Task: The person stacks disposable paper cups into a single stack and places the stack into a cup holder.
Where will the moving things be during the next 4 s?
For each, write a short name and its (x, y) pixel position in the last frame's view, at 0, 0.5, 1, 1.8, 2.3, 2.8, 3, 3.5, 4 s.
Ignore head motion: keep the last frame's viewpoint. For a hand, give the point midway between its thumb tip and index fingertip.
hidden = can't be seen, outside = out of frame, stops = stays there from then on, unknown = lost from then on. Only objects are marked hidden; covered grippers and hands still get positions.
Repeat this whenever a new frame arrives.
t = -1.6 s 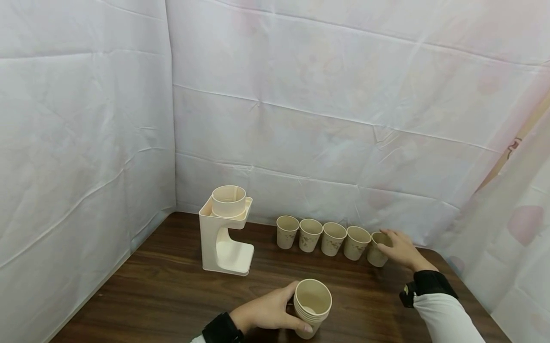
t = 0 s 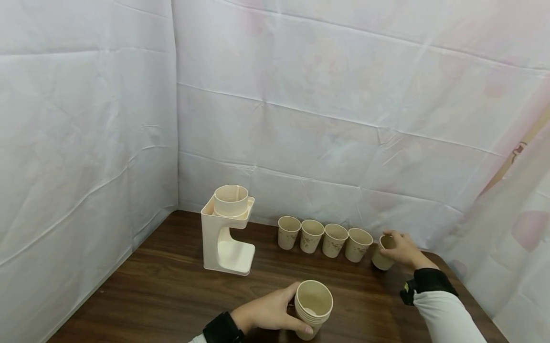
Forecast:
paper cup: (385, 252) (388, 254) (388, 254) (370, 256) (359, 258) (347, 267) (343, 269) (329, 279) (322, 286)
right hand: (383, 244) (384, 247) (383, 248) (364, 248) (353, 252) (341, 262) (337, 264) (322, 276) (314, 284)

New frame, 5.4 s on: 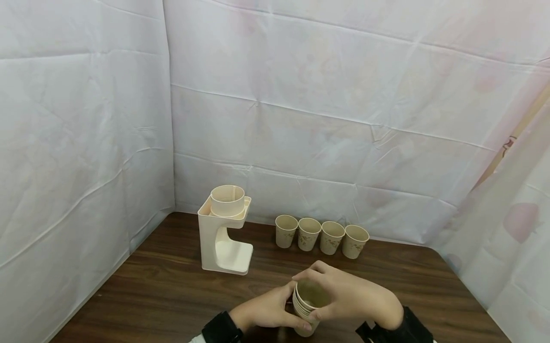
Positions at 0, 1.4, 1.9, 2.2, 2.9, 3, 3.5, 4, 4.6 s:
right hand: (300, 303) (301, 299) (308, 294) (314, 291) (332, 274) (335, 272) (350, 252) (355, 244) (356, 234)

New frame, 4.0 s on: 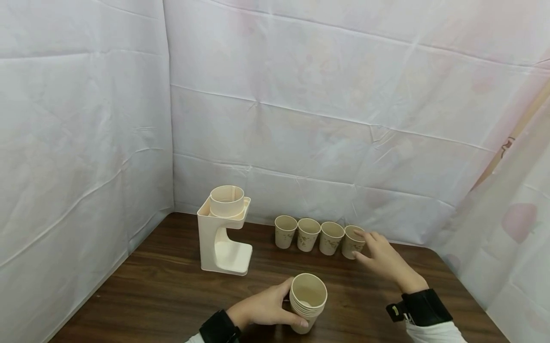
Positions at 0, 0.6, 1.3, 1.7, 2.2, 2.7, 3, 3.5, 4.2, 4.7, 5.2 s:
paper cup: (353, 242) (353, 242) (353, 242) (353, 242) (354, 242) (356, 241) (359, 242) (357, 249) (349, 251) (341, 255) (328, 263)
right hand: (354, 244) (355, 234) (353, 232) (352, 232) (353, 233) (356, 233) (360, 232) (353, 239) (348, 239) (342, 248) (327, 260)

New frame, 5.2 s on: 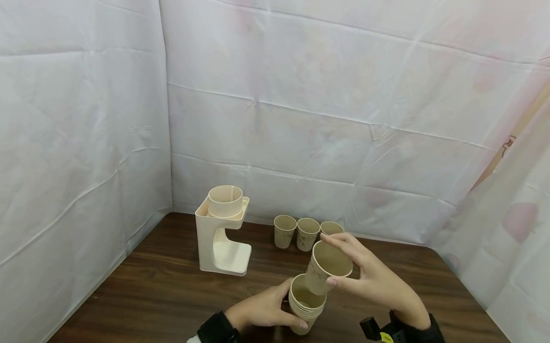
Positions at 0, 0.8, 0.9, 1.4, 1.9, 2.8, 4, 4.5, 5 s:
paper cup: (327, 268) (312, 280) (311, 282) (308, 289) (307, 291) (307, 293) (308, 289) stops
right hand: (326, 261) (307, 277) (305, 279) (301, 288) (301, 294) (303, 297) (323, 273) (329, 253) (334, 247)

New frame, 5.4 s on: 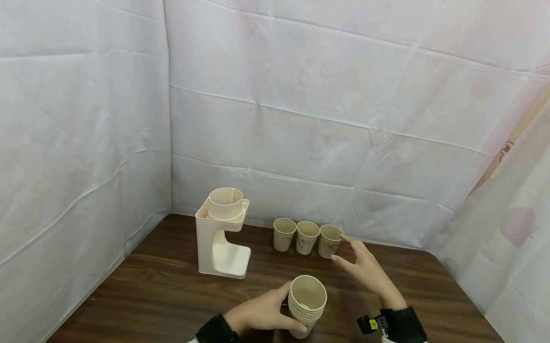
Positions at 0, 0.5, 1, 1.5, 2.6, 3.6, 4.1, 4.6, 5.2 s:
paper cup: (329, 241) (329, 241) (329, 241) (330, 241) (329, 243) (333, 245) (336, 246) (342, 250) (347, 259)
right hand: (337, 247) (340, 245) (338, 236) (333, 235) (326, 232) (330, 232) (334, 234) (338, 239) (340, 248)

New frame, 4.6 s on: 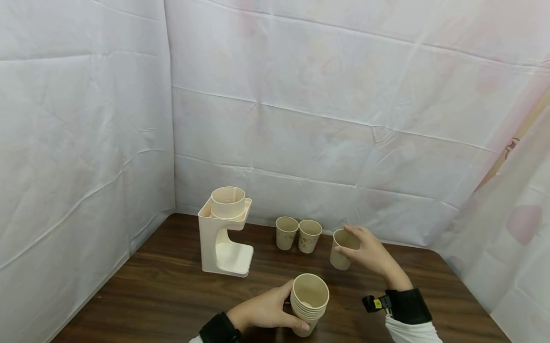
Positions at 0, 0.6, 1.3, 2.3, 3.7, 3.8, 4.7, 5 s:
paper cup: (344, 249) (348, 257) (341, 267) (317, 280) (310, 292) stops
right hand: (340, 238) (342, 247) (339, 259) (312, 274) (302, 294) (302, 295) (306, 292) (313, 283)

